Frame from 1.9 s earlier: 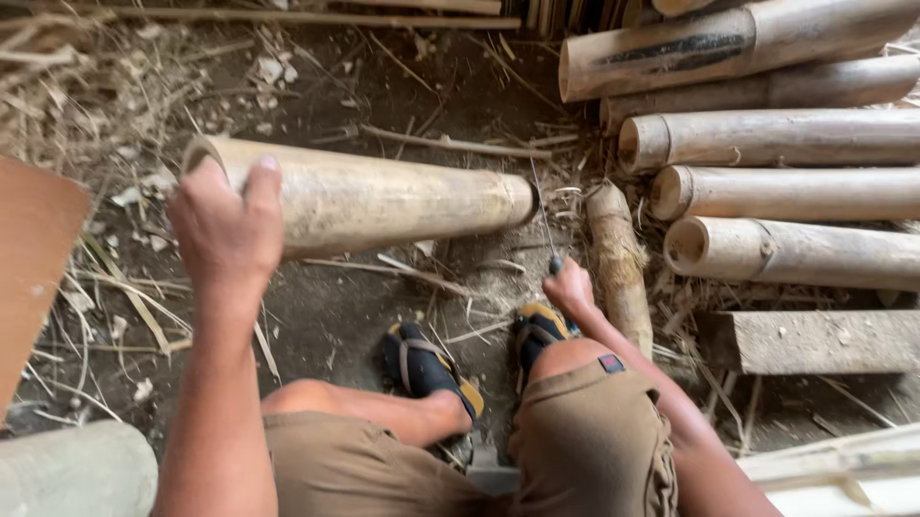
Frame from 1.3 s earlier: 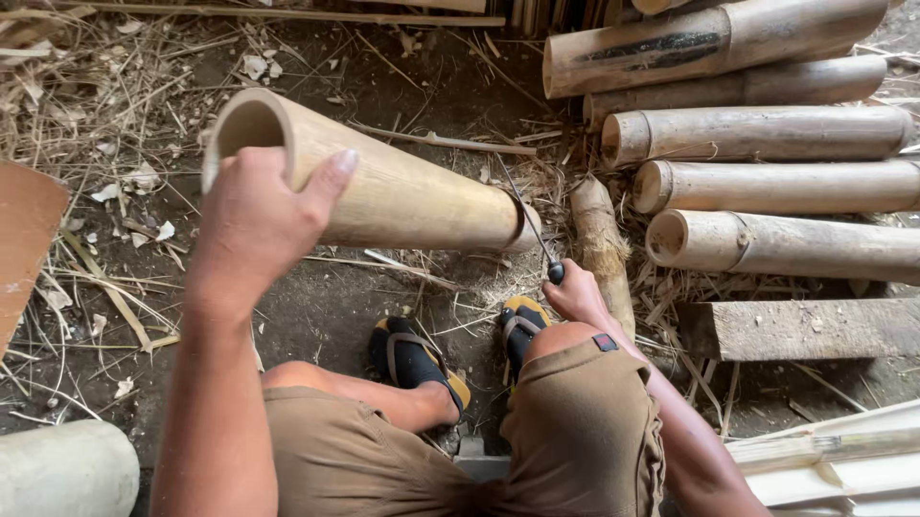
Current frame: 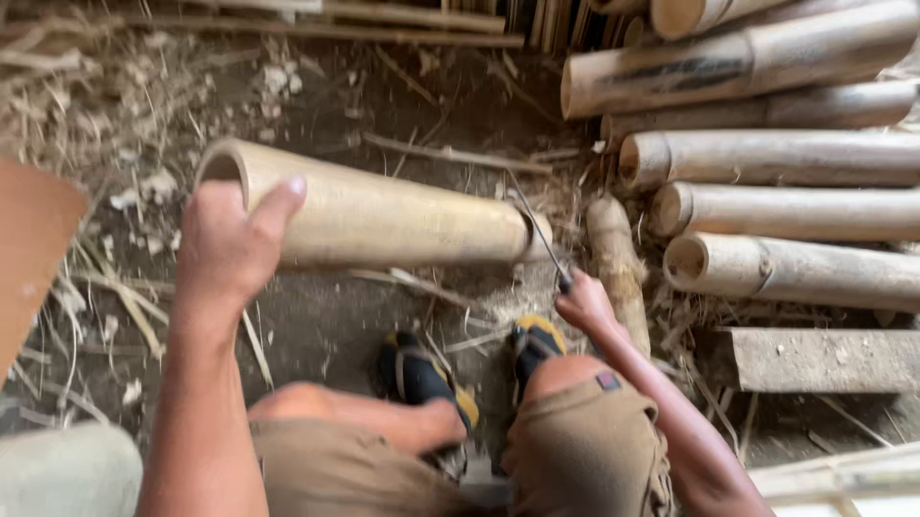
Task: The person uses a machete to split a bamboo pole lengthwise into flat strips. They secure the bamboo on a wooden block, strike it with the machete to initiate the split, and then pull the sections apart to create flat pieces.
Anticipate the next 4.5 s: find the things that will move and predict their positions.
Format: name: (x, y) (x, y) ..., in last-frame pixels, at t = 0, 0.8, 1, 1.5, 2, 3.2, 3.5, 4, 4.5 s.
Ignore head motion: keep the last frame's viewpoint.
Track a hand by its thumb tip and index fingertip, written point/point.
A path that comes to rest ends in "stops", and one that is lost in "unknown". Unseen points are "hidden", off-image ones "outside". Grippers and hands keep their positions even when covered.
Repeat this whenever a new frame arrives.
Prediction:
scraped pale bamboo tube: (368, 215) (366, 224) (357, 229) (360, 234) (360, 233) (395, 207) (382, 201) (376, 196) (373, 220)
machete with black and blue handle: (546, 244) (523, 241) (555, 259) (545, 263) (512, 263) (475, 223) (530, 244) (513, 248) (513, 234)
left hand: (297, 181)/(290, 183) (286, 193)/(279, 197) (281, 189)/(268, 200) (286, 194)/(277, 209) (277, 187)/(265, 210) (367, 180)/(338, 216) (349, 181)/(332, 203) (334, 165)/(322, 195) (335, 170)/(318, 189)
right hand: (564, 289)/(568, 281) (550, 290)/(553, 283) (559, 290)/(563, 288) (554, 301)/(552, 291) (523, 305)/(530, 295) (514, 281)/(521, 276) (546, 298)/(549, 296) (535, 312)/(539, 308) (537, 279)/(546, 269)

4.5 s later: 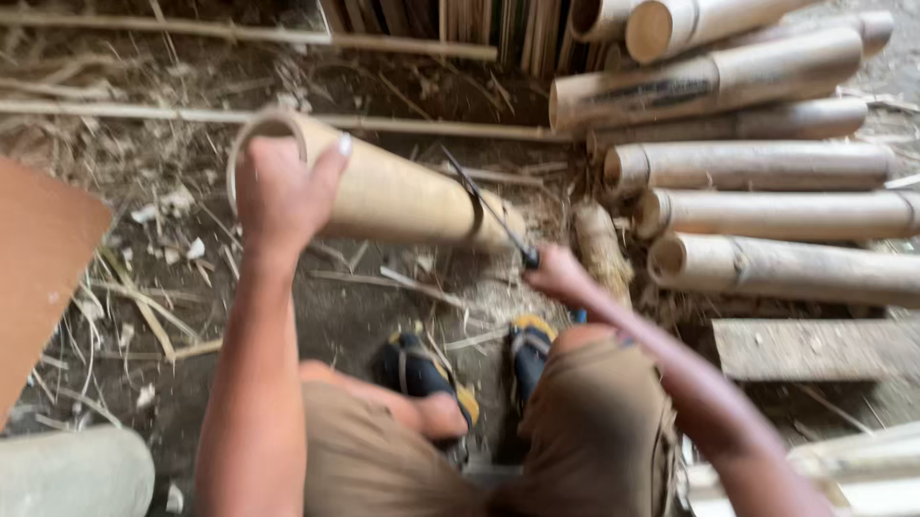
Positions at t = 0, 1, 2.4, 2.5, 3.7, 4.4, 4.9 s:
scraped pale bamboo tube: (377, 194) (390, 174) (392, 215) (392, 194) (393, 179) (383, 191) (381, 178)
machete with black and blue handle: (503, 225) (501, 234) (541, 264) (512, 235) (476, 217) (545, 264) (495, 226)
left hand: (344, 145)/(327, 164) (354, 113)/(333, 141) (321, 93)/(318, 131) (326, 100)/(321, 140) (342, 85)/(333, 132) (321, 79)/(314, 108) (302, 100)/(300, 135)
right hand: (526, 267)/(534, 259) (518, 290)/(523, 288) (547, 293)/(554, 293) (528, 296)/(530, 285) (511, 289)/(514, 274) (552, 307)/(558, 304) (516, 283)/(520, 278)

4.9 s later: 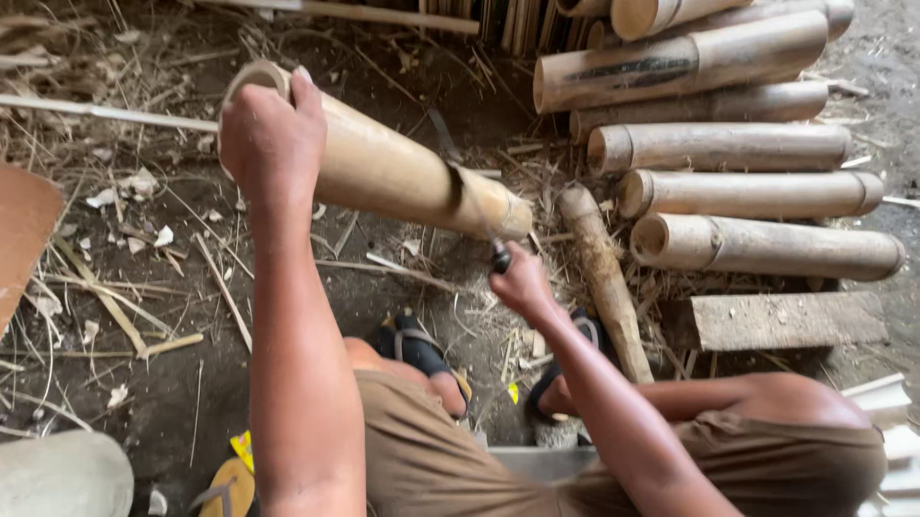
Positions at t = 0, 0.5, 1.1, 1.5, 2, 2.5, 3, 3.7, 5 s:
scraped pale bamboo tube: (377, 167) (372, 176) (372, 176) (374, 197) (367, 190) (375, 188) (356, 172) (357, 171) (348, 178)
machete with black and blue handle: (482, 218) (472, 229) (518, 230) (515, 247) (490, 247) (549, 266) (531, 273) (521, 259) (506, 252)
left hand: (298, 86)/(294, 122) (290, 82)/(286, 122) (277, 91)/(280, 122) (280, 103)/(278, 135) (285, 103)/(282, 141) (291, 90)/(300, 124) (254, 71)/(252, 100) (247, 75)/(252, 102) (243, 76)/(250, 113)
right hand: (504, 273)/(507, 269) (500, 290)/(501, 282) (517, 277)/(520, 271) (521, 280)/(527, 279) (519, 303)/(519, 295) (542, 302)/(548, 307) (520, 293)/(521, 302) (512, 272)/(512, 289) (501, 265)/(501, 280)

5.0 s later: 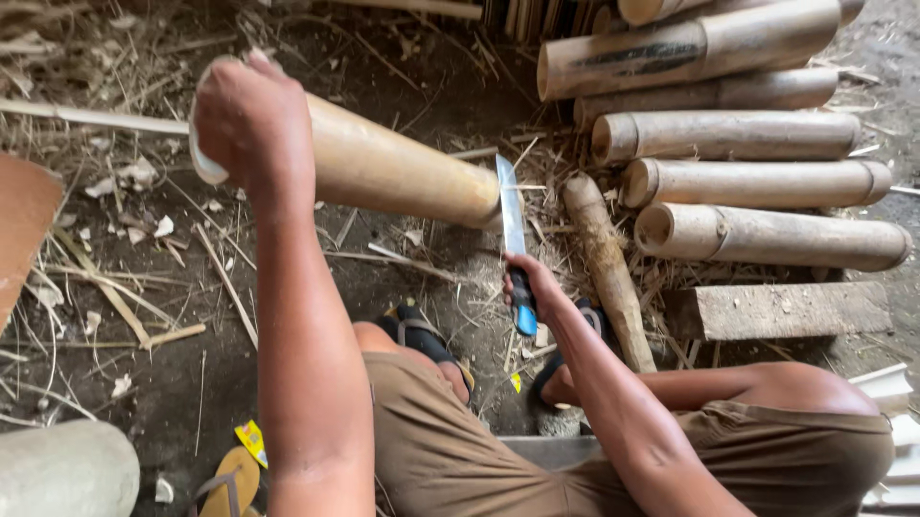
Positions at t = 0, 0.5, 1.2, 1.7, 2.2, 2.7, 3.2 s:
scraped pale bamboo tube: (356, 161) (366, 160) (381, 163) (376, 157) (367, 146) (376, 161) (356, 148)
machete with black and blue handle: (513, 237) (510, 230) (533, 201) (465, 209) (465, 206) (533, 237) (512, 216)
left hand: (251, 58)/(258, 96) (264, 67)/(281, 104) (300, 55)/(306, 95) (305, 48)/(301, 97) (283, 40)/(284, 88) (280, 55)/(282, 101) (240, 38)/(246, 83)
right hand: (509, 250)/(509, 265) (512, 249)/(513, 263) (532, 251)/(540, 231) (490, 284)/(504, 269) (499, 277)/(504, 267) (540, 287)/(541, 279) (511, 269)/(513, 259)

